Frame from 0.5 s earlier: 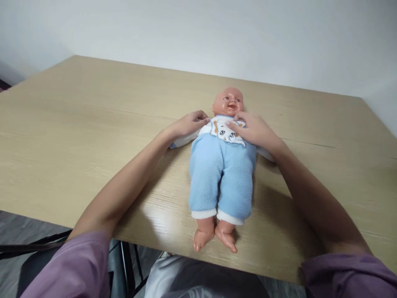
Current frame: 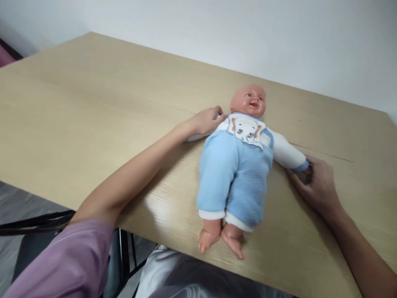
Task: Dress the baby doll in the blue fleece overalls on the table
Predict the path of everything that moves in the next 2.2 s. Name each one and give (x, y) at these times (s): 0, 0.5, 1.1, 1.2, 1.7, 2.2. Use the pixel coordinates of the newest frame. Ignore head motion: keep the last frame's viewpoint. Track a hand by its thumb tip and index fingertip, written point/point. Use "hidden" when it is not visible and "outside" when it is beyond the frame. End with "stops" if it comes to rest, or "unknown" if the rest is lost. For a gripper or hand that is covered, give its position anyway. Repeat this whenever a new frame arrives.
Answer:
baby doll in a white top: (241, 151) (233, 147) (234, 150) stops
left hand: (230, 115)/(222, 119) (282, 136)/(272, 132) (274, 146)/(281, 140) (279, 148)/(299, 130) (268, 144)/(278, 139) (275, 146)/(281, 141)

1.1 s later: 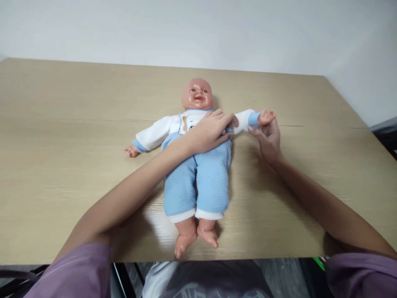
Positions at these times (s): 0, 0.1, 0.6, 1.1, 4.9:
left hand: (229, 133)/(235, 126) (231, 134)/(244, 113) (224, 133)/(232, 125) (225, 134)/(230, 127) (214, 118)/(216, 114)
right hand: (247, 128)/(251, 113) (239, 116)/(243, 99) (235, 124)/(242, 108) (224, 135)/(233, 124) unknown

